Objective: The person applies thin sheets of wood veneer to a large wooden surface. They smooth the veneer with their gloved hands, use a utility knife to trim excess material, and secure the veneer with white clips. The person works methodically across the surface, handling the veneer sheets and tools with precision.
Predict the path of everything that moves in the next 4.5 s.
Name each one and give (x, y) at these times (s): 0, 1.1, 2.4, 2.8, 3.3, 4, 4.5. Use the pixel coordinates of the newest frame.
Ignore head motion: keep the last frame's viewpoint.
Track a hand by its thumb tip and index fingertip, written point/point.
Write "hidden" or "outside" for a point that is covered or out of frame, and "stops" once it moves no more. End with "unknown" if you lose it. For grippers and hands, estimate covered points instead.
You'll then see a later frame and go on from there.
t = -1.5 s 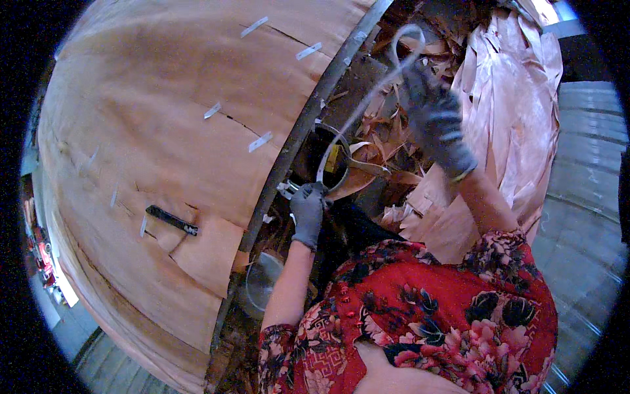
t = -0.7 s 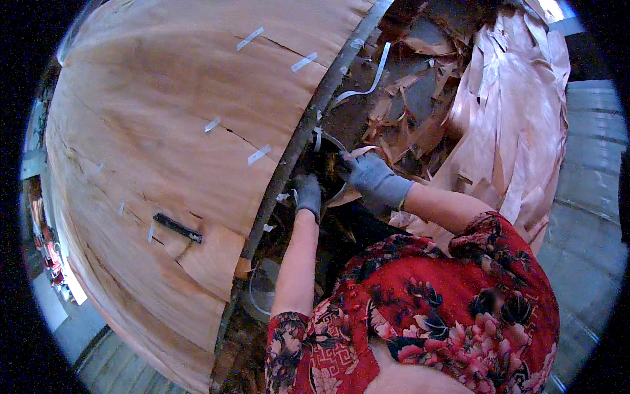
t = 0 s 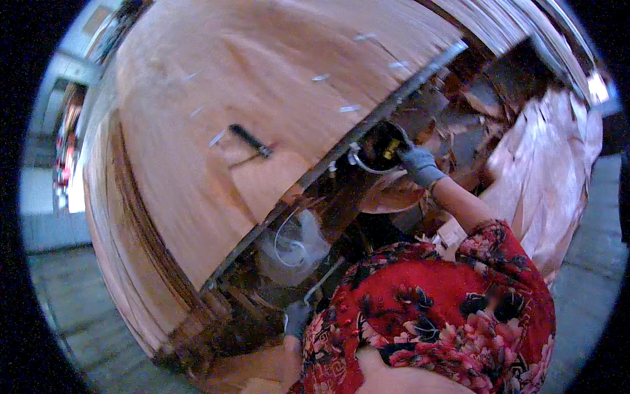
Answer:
white paper tape strip: (325, 278) (348, 86) (327, 81) (331, 77) (333, 86) (344, 95) (362, 94)
left hand: (309, 302)/(309, 308) (282, 168)/(279, 174) (231, 133)/(214, 116) (229, 127)/(214, 114) (243, 96)/(222, 86) (293, 150)/(266, 131) (299, 144)/(282, 134)
right hand: (400, 158)/(401, 146) (323, 127)/(299, 113) (235, 117)/(246, 115) (241, 112)/(258, 104) (263, 118)/(268, 119) (279, 137)/(291, 132) (305, 139)/(315, 142)

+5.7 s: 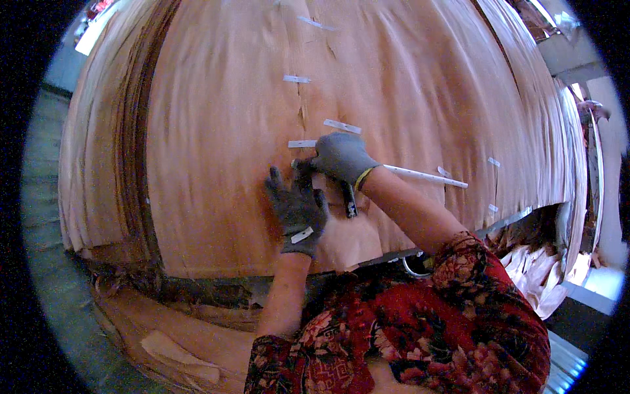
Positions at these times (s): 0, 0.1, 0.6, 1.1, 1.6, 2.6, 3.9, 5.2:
white paper tape strip: (404, 172) (406, 173) (428, 207) (416, 228) (399, 236) (383, 239) hidden (426, 225)
left hand: (322, 190)/(304, 165) (323, 189)/(311, 162) (314, 185)/(307, 160) (293, 253)/(265, 230) (294, 245)/(268, 225) (301, 231)/(280, 209) (386, 206)/(386, 181) (282, 233)/(260, 210)
right hand: (315, 158)/(327, 158) (319, 158)/(328, 157) (352, 199)/(356, 197) (342, 230)/(341, 227) (329, 241)/(326, 238) (309, 249)/(320, 243) (389, 243)/(391, 241) (426, 230)/(420, 233)

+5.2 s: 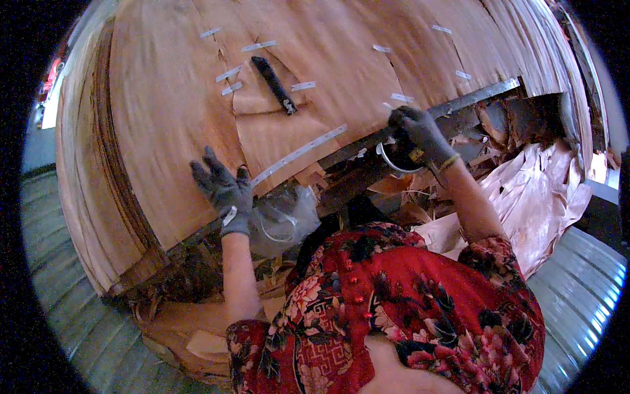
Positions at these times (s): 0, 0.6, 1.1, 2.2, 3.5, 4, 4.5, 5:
white paper tape strip: (390, 107) (429, 118) (404, 71) (424, 177) (435, 65) stops
white paper tape strip: hidden hidden hidden hidden (309, 201) (304, 205) (293, 164) (350, 179)
left hand: (243, 163)/(212, 145) (269, 95)/(227, 83) (281, 96)/(251, 78) (314, 154)/(284, 133) (309, 241)/(301, 226) (308, 303)/(313, 298) (294, 222)/(289, 222) (328, 193)/(324, 194)
right hand: (394, 115)/(391, 121) (433, 127)/(427, 125) (407, 84)/(402, 86) (428, 183)/(422, 181) (325, 214)/(320, 216) (302, 203)/(292, 207) (306, 200)/(290, 207) (380, 162)/(371, 157)

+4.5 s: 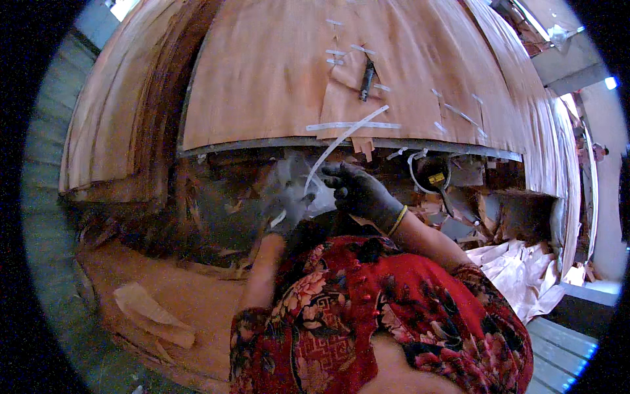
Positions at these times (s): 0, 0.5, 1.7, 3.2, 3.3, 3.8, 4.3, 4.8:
white paper tape strip: (337, 142) (381, 167) (412, 159) (444, 190) (443, 190) (431, 194) (455, 194) (431, 191)
left hand: (306, 202)/(299, 202) (355, 178)/(350, 179) (339, 211)/(353, 195) (419, 198)/(411, 155) (415, 199)/(420, 167) (406, 217)/(398, 215) (411, 180)/(402, 184) (403, 181)/(395, 181)
right hand: (344, 165)/(324, 170) (412, 157)/(404, 153) (345, 221)/(339, 230) (417, 218)/(431, 183) (421, 218)/(431, 183) (421, 232)/(417, 210) (452, 218)/(458, 201) (435, 217)/(439, 198)

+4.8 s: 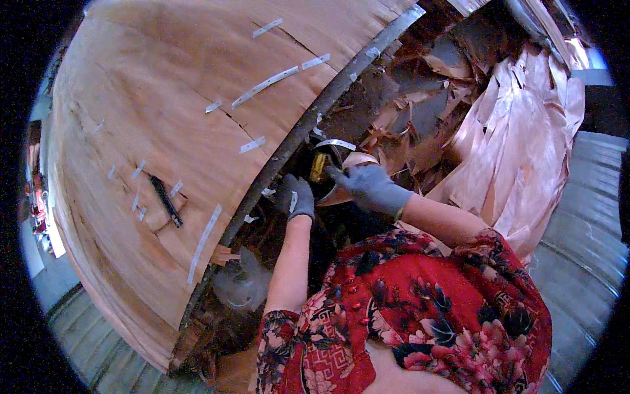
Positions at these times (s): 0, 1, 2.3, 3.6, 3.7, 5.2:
black utility knife: (165, 200) (165, 200) (175, 185) (472, 68) (477, 67) outside
yellow-headed brush: (322, 168) (329, 182) hidden hidden hidden hidden
white paper tape strip: (335, 143) hidden (270, 256) hidden hidden (90, 60)
left hand: (297, 175)/(293, 179) (307, 307)/(309, 302) (186, 202)/(164, 196) (443, 70)/(441, 60) (440, 59)/(438, 49) (316, 5)/(282, 1)
right hand: (352, 187)/(334, 167) (313, 264)/(283, 251) (206, 148)/(200, 95) (470, 66)/(460, 61) (474, 65)/(464, 60) outside

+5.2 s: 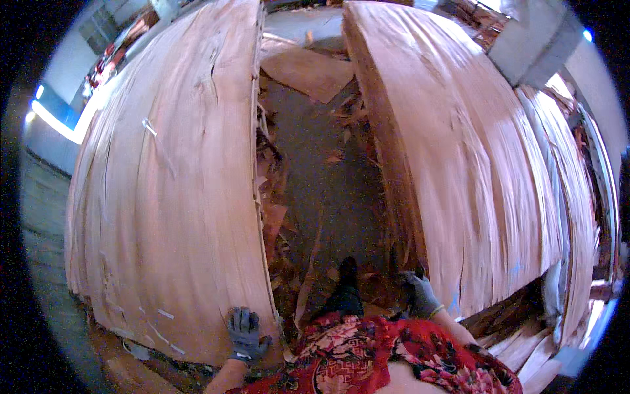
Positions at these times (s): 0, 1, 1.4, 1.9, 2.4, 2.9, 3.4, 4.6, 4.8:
black utility knife: (419, 276) (337, 72) (344, 57) (319, 28) (261, 36) (218, 61) (219, 65) (219, 77) (224, 56)
large wood veneer sheet: (182, 167) (182, 167) (182, 167) (182, 167) (182, 167) (196, 82) stops
left hand: (269, 336)/(255, 315) (249, 144)/(239, 138) (238, 60)/(233, 53) (227, 85)/(209, 79) (227, 90)/(213, 90) (222, 87)/(204, 83) (219, 87)/(203, 93) (214, 85)/(195, 80) (215, 88)/(197, 84)
right hand: (407, 275)/(402, 276) (329, 68)/(329, 75) (336, 57)/(335, 60) (309, 26)/(309, 31) (258, 42)/(256, 45) (217, 61)/(217, 63) (219, 66)/(218, 69) (221, 76)/(224, 78) (219, 63)/(219, 66)

